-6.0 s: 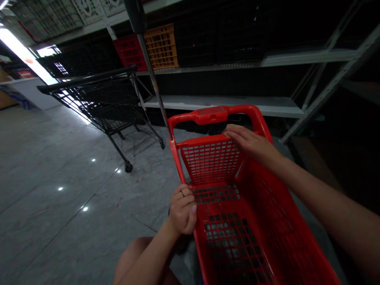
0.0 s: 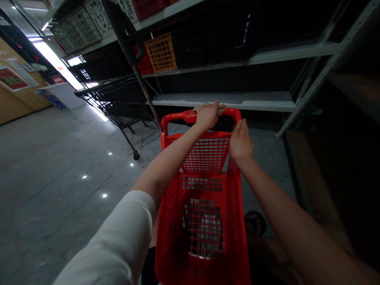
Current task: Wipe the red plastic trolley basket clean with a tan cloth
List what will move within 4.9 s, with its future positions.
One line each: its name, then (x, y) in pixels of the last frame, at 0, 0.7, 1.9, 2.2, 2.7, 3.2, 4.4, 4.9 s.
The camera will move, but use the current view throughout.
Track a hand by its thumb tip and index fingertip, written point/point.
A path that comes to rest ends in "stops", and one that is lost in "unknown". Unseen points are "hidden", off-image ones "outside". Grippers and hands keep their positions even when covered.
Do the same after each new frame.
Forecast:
red plastic shopping trolley: (203, 190) (205, 190) (215, 192) (221, 193) (219, 192) (221, 194) (223, 198) (221, 197)
tan cloth: (214, 108) (185, 114) (217, 113) (224, 107) (211, 107) (225, 116) (188, 116) (198, 134)
left hand: (215, 111)/(218, 102) (184, 112)/(187, 113) (238, 107)/(236, 108) (223, 111)/(223, 109) (214, 105)/(212, 108) (225, 129)/(234, 121) (201, 114)/(201, 108) (203, 141)/(205, 136)
right hand: (237, 135)/(239, 120) (236, 135)/(235, 119) (241, 119)/(239, 117) (250, 120)/(247, 115) (245, 120)/(242, 115) (249, 121)/(247, 117) (251, 122)/(252, 117) (249, 122)/(248, 115)

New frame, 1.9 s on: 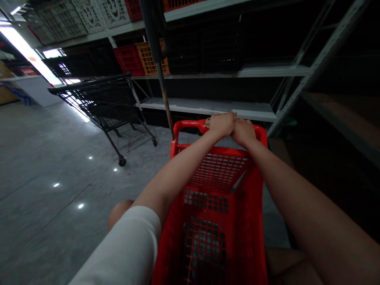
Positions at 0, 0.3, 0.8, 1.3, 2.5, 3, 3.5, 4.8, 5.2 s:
red plastic shopping trolley: (209, 202) (214, 203) (213, 202) (215, 204) (217, 209) (215, 208) (212, 215) (215, 204) (212, 199)
tan cloth: (210, 121) (218, 116) (205, 115) (219, 125) (182, 123) (192, 142) (252, 124) (263, 157) (245, 141)
left hand: (231, 117)/(229, 117) (217, 120)/(217, 118) (208, 113)/(206, 116) (219, 138)/(228, 130) (195, 121)/(194, 115) (197, 149)/(199, 144) (243, 139)/(260, 125) (248, 131)/(238, 126) (228, 125)/(218, 121)
right hand: (233, 128)/(231, 125) (241, 129)/(238, 124) (237, 129)/(234, 124) (241, 130)/(239, 126) (243, 132)/(243, 127) (241, 131)/(240, 125) (244, 127)/(242, 119) (269, 156)/(259, 148) (248, 155)/(235, 149)

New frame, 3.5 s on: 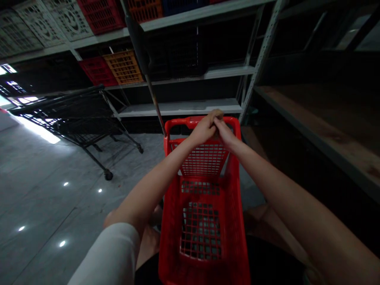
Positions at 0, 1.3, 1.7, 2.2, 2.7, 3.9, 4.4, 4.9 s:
red plastic shopping trolley: (201, 194) (203, 186) (200, 183) (200, 188) (193, 184) (184, 174) (185, 179) (183, 167)
tan cloth: (216, 116) (230, 139) (216, 130) (221, 152) (202, 132) (191, 136) (207, 157) (208, 150)
left hand: (212, 128)/(221, 115) (217, 122)/(209, 119) (201, 120)/(193, 119) (194, 119)/(186, 118) (191, 136)/(192, 128) (171, 134)/(174, 126) (183, 144)/(188, 131) (185, 141)/(193, 132)
right hand: (211, 119)/(210, 113) (233, 138)/(226, 133) (219, 141)/(210, 138) (222, 167)/(215, 153) (206, 139)/(199, 128) (196, 143)/(193, 135) (213, 165)/(209, 155) (216, 160)/(212, 151)

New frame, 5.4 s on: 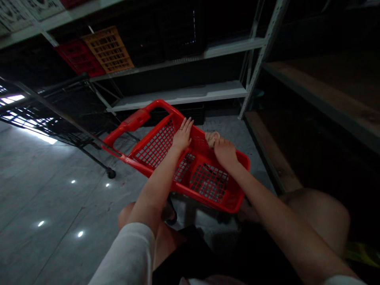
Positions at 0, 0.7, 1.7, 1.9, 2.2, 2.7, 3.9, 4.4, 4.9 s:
red plastic shopping trolley: (184, 158) (184, 165) (183, 165) (185, 169) (182, 171) (181, 154) (181, 147) stops
tan cloth: (212, 139) (211, 145) (215, 148) (232, 170) (237, 183) (225, 148) (228, 156) (220, 174) (226, 175)
left hand: (188, 137)/(193, 122) (195, 145)/(202, 132) (197, 147)/(209, 138) (199, 150)/(212, 143) (196, 149)/(206, 138) (217, 169)/(216, 165) (214, 167)/(201, 168) (204, 160)/(197, 163) (220, 176)/(216, 163)
right hand: (219, 145)/(217, 137) (218, 151)/(216, 141) (224, 158)/(218, 147) (247, 187)/(235, 167) (251, 202)/(242, 181) (234, 157)/(226, 144) (244, 166)/(231, 162) (219, 184)/(203, 175) (229, 180)/(225, 171)

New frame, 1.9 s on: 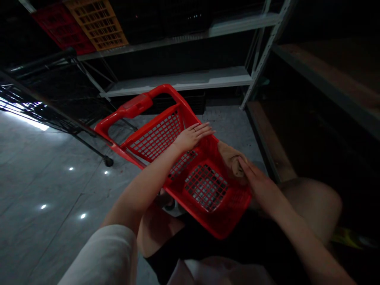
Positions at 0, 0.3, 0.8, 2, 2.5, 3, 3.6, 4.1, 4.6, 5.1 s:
red plastic shopping trolley: (184, 158) (182, 160) (181, 142) (181, 136) (180, 136) (180, 137) (181, 142) (180, 136) (184, 135) (185, 135)
tan cloth: (233, 161) (238, 173) (227, 137) (229, 146) (221, 164) (226, 165) (220, 161) (182, 146) (211, 155) (195, 147)
left hand: (200, 139)/(213, 132) (197, 138)/(207, 126) (217, 159)/(217, 155) (215, 157)/(201, 158) (204, 149)/(197, 153) (221, 166)/(217, 153) (219, 165)/(220, 159) (177, 150)/(181, 144) (212, 164)/(210, 154) (195, 153)/(195, 148)
right hand: (247, 177)/(236, 157) (250, 191)/(243, 171) (235, 147)/(228, 134) (245, 157)/(233, 152) (219, 174)/(204, 164) (230, 170)/(226, 161) (235, 152)/(224, 151) (209, 157)/(212, 163) (219, 156)/(220, 161) (229, 141)/(213, 143)

